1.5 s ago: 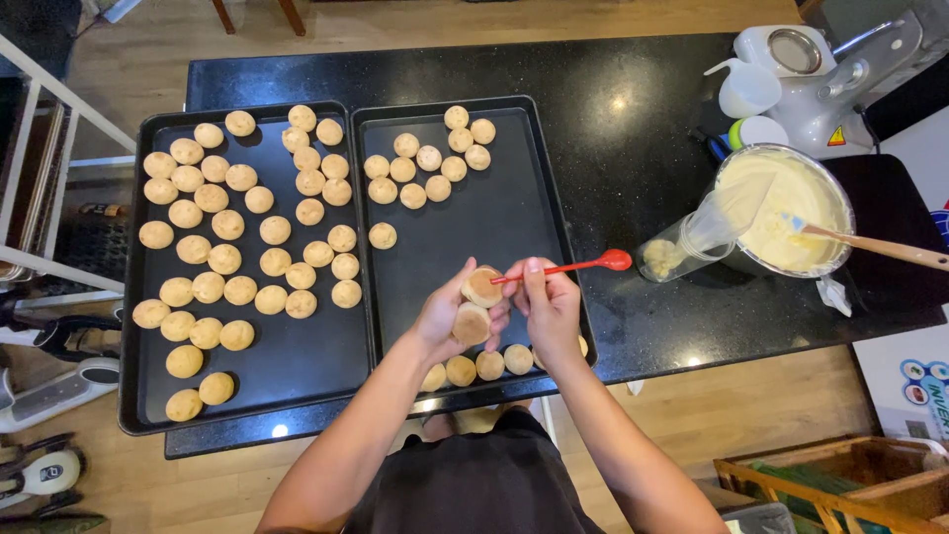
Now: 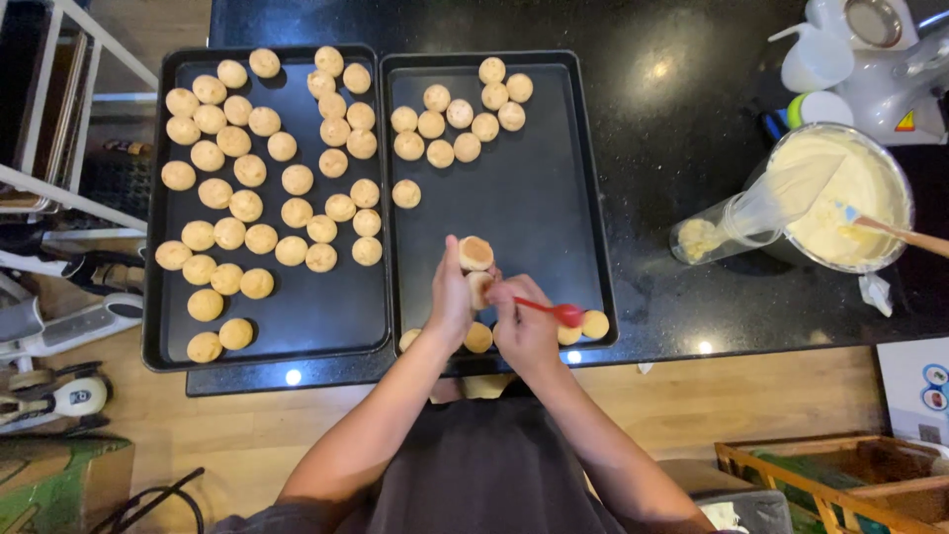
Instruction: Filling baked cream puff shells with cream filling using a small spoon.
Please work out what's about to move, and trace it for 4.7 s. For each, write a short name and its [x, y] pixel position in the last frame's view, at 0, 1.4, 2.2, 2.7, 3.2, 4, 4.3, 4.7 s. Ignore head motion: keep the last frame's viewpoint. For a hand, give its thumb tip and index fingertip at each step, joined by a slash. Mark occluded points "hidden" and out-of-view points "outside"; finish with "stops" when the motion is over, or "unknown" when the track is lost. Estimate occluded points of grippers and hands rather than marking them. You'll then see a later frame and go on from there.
red long-handled spoon: [549, 310] [618, 281] [633, 269] [611, 263] [593, 277] [570, 287] [552, 279] [546, 285]
cream puff shell: [474, 254] [439, 306] stops
cream puff shell: [479, 289] [410, 314] stops
cream puff shell: [406, 193] hidden [496, 290] [504, 293] [504, 296] [495, 288] [500, 286] [499, 281]
cream puff shell: [440, 153] hidden [504, 248] [514, 250] [511, 256] [499, 249] stops
left hand: [449, 238]/[484, 254] [464, 187]/[449, 167] [484, 221]/[524, 225] [502, 227]/[537, 235] [498, 235]/[530, 242] [474, 225]/[516, 230] [482, 230]/[512, 230] [482, 225]/[508, 229]
right hand: [507, 283]/[496, 296] [576, 266]/[561, 280] [554, 233]/[543, 248] [547, 241]/[534, 256] [545, 245]/[533, 263] [522, 274]/[513, 289] stops

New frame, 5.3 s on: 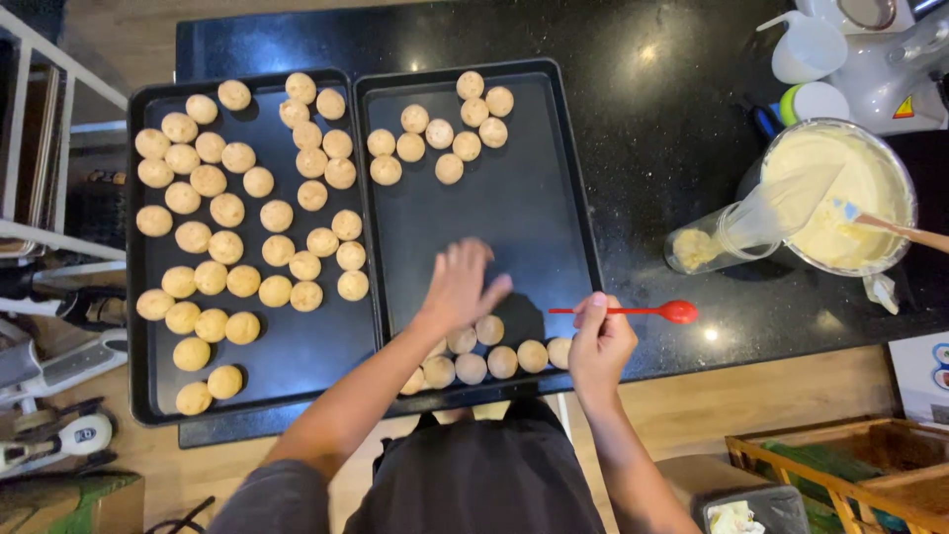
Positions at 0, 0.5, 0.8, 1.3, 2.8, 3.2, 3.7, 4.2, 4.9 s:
red long-handled spoon: [630, 310] [646, 276] [629, 225] [604, 278] [600, 285] [678, 322] [704, 316] [657, 265] [628, 262]
cream puff shell: [449, 169] [474, 213] [488, 239] [507, 299] [528, 292] [521, 307] [515, 321] stops
cream puff shell: [467, 145] [487, 148] [490, 202] [507, 256] [533, 254] [543, 299] [545, 324] stops
cream puff shell: [385, 171] [385, 171] [385, 171] [385, 171] [385, 171] [385, 171] hidden hidden [512, 291]
cream puff shell: [411, 147] [411, 147] [411, 147] [411, 147] [411, 147] [411, 147] [411, 147] [440, 166] [519, 250]
left hand: [503, 282]/[483, 254] [499, 160]/[476, 141] [469, 185]/[496, 190] [479, 230]/[520, 230] [507, 232]/[533, 228] [549, 304]/[538, 275] [430, 178]/[400, 142] [454, 168]/[429, 154] [493, 232]/[532, 231]
right hand: [597, 297]/[579, 316] [613, 263]/[595, 281] [593, 211]/[572, 229] [552, 256]/[541, 272] [551, 287]/[543, 298] [651, 301]/[624, 309] [678, 292]/[650, 302] [624, 248]/[601, 263] [573, 241]/[559, 265]

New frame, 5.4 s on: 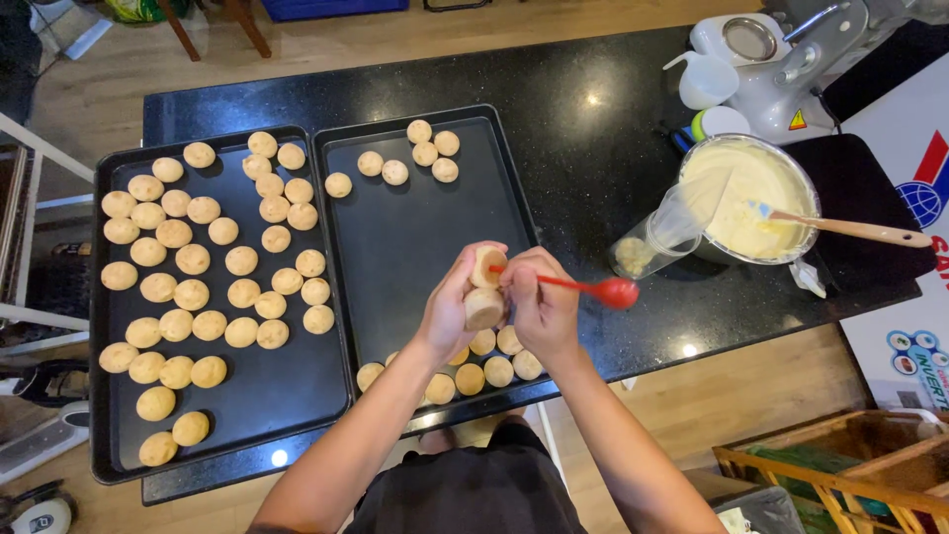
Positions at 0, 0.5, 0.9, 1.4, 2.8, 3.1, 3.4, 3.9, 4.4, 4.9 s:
red long-handled spoon: [569, 283] [569, 267] [598, 299] [562, 323] [667, 336] [662, 325] [660, 308] [637, 296] [627, 237] [556, 257]
cream puff shell: [483, 307] [484, 297] [473, 292] [468, 298] hidden [541, 321] stops
cream puff shell: [488, 267] [490, 258] [470, 255] [461, 264] [543, 287] [538, 285] [540, 292] stops
cream puff shell: [445, 169] [445, 169] [445, 169] [445, 169] [445, 169] [445, 169] [445, 169] [466, 212] [495, 269] [485, 291]
cream puff shell: [424, 153] [424, 153] [424, 153] [424, 153] [424, 153] [424, 153] [424, 153] [458, 186] [503, 230] [501, 269]
left hand: [465, 251]/[500, 250] [468, 249]/[499, 246] [454, 241]/[485, 241] [445, 249]/[476, 248] [554, 293]/[534, 277] [548, 296]/[533, 273] [488, 199]/[446, 171] [469, 194]/[448, 167] [481, 212]/[512, 213] [487, 255]/[512, 255]
right hand: [518, 264]/[507, 279] [531, 249]/[510, 266] [550, 273]/[531, 288] [508, 294]/[499, 307] [647, 313]/[622, 319] [643, 304]/[619, 311] [637, 290]/[614, 302] [611, 280]/[590, 291] [584, 213]/[562, 230] [516, 254]/[512, 269]

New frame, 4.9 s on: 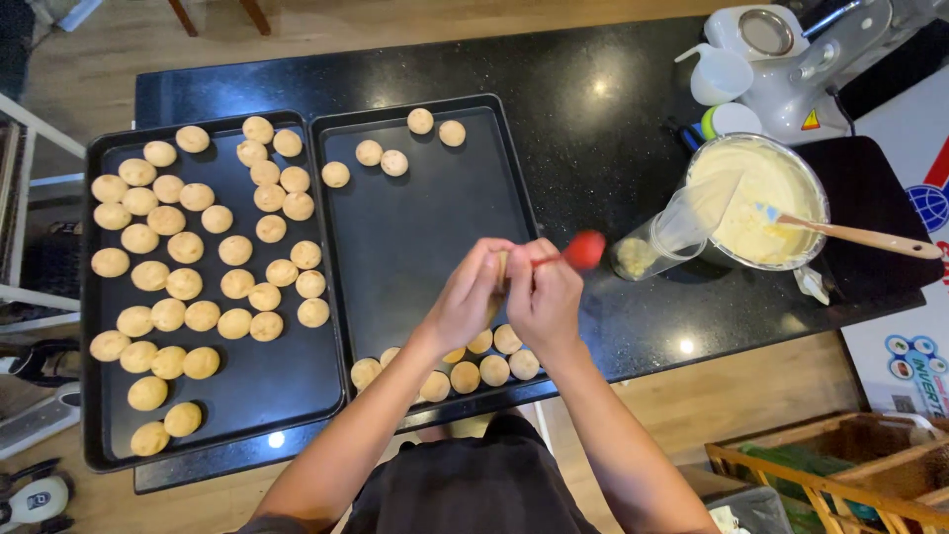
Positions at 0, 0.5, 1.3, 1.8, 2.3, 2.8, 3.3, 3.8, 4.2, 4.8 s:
red long-handled spoon: [558, 258] [606, 313] [569, 317] [643, 309] [645, 294] [620, 292] [597, 266] [528, 278] [543, 289] [518, 332]
cream puff shell: [484, 289] [472, 315] [487, 303] stops
cream puff shell: [500, 268] [473, 277] [482, 271] [520, 300] [512, 299] stops
cream puff shell: [394, 162] [394, 162] [394, 162] [394, 162] [418, 173] [441, 220] [478, 293] [467, 303] [458, 312] [442, 307]
cream puff shell: [369, 153] [369, 153] [369, 153] [369, 153] [406, 146] [482, 190] [478, 253] [469, 280] [456, 272] [438, 269]
left hand: [485, 253]/[512, 253] [454, 257]/[489, 256] [458, 253]/[487, 251] [532, 311]/[519, 285] [426, 188]/[416, 152] [490, 197]/[471, 175] [454, 231]/[490, 237] [465, 257]/[492, 262] [433, 247]/[470, 251] [415, 252]/[453, 251]
right hand: [515, 254]/[511, 269] [544, 289]/[529, 305] [532, 300]/[514, 313] [615, 290]/[594, 301] [617, 278]/[596, 291] [591, 275]/[572, 289] [552, 243]/[534, 258] [486, 264]/[486, 283] [505, 269]/[490, 282] [468, 307]/[461, 315]

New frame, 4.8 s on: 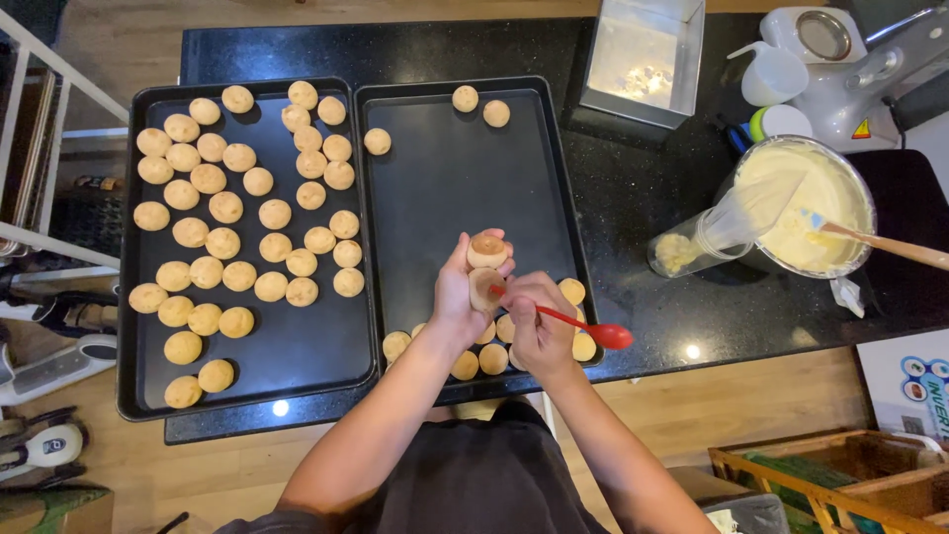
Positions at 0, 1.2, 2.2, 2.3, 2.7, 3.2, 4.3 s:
red long-handled spoon: [566, 319] [623, 281] [606, 232] [614, 217] [578, 226] [599, 277] [569, 282]
cream puff shell: [486, 289] [457, 308] stops
cream puff shell: [486, 251] [484, 308] stops
cream puff shell: [377, 141] [377, 141] [469, 223] [477, 236] [488, 275] [508, 325] [485, 308]
cream puff shell: [466, 98] [466, 98] [479, 187] [486, 193] [492, 225] [512, 289] [494, 269]
left hand: [460, 233]/[499, 235] [446, 194]/[422, 165] [463, 184]/[467, 179] [456, 187]/[480, 187] [466, 211]/[505, 209] [484, 262]/[520, 256] [455, 250]/[478, 241]
right hand: [518, 291]/[508, 298] [593, 262]/[575, 276] [581, 216]/[563, 232] [578, 201]/[558, 217] [523, 215]/[512, 235] [555, 261]/[536, 284] [535, 281]/[521, 303]

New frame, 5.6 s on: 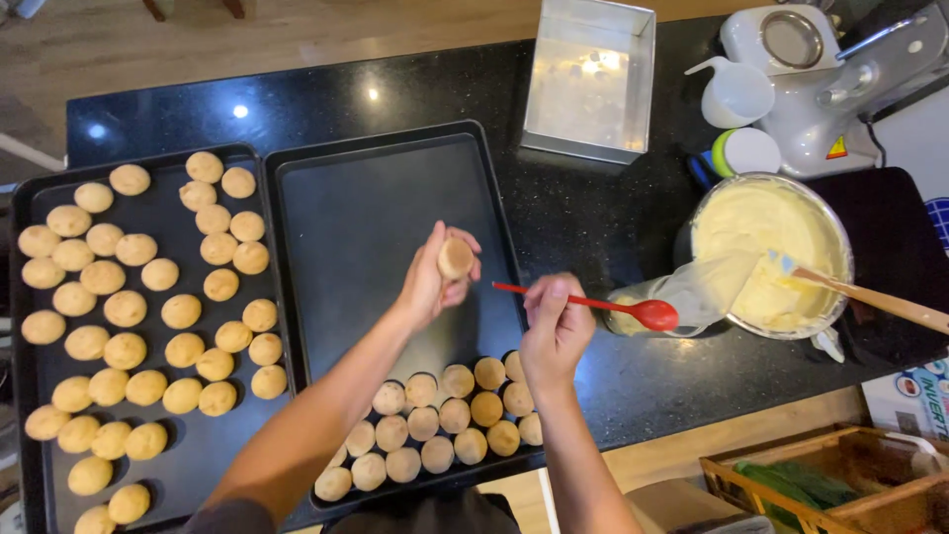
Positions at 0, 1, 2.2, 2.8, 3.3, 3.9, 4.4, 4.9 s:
red long-handled spoon: [590, 303] [458, 350] [390, 341] [366, 408] [392, 397] [450, 404] [382, 466] [465, 411]
cream puff shell: [268, 381] [268, 381] [280, 399] [311, 435] [321, 448] [308, 417] [323, 400] [351, 348]
cream puff shell: [265, 349] [265, 349] [268, 356] [300, 388] [316, 401] [297, 377] [313, 363] [331, 315]
left hand: [439, 219]/[471, 244] [344, 348]/[331, 342] [234, 354]/[265, 327] [261, 386]/[312, 361] [280, 391]/[329, 369] [267, 372]/[308, 349] [282, 361]/[318, 337] [331, 315]/[335, 297]
right hand: [558, 282]/[534, 298] [430, 340]/[415, 358] [343, 338]/[336, 358] [316, 405]/[323, 417] [318, 401]/[322, 415] [379, 391]/[367, 413] [319, 443]/[323, 442] [415, 392]/[401, 398]

